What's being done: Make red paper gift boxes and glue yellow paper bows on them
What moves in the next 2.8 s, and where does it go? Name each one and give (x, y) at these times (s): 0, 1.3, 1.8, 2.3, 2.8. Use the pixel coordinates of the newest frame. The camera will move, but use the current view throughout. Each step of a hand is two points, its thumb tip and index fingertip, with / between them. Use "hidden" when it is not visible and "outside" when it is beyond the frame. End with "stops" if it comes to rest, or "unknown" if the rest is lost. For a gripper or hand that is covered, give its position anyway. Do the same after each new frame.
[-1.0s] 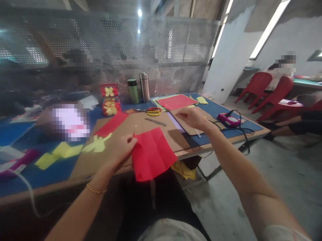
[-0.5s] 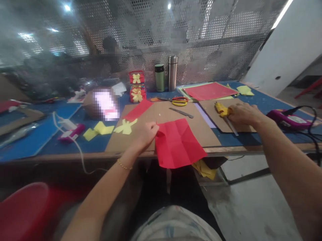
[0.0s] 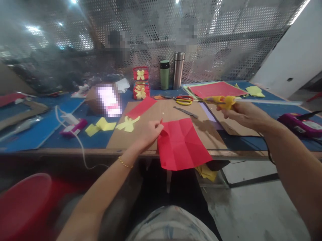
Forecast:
yellow hot glue gun: (224, 102) (184, 118) stops
right hand: (221, 111)/(223, 115) (182, 124)/(176, 123) (182, 122)/(178, 121) (183, 123)/(178, 122) (183, 125)/(181, 125)

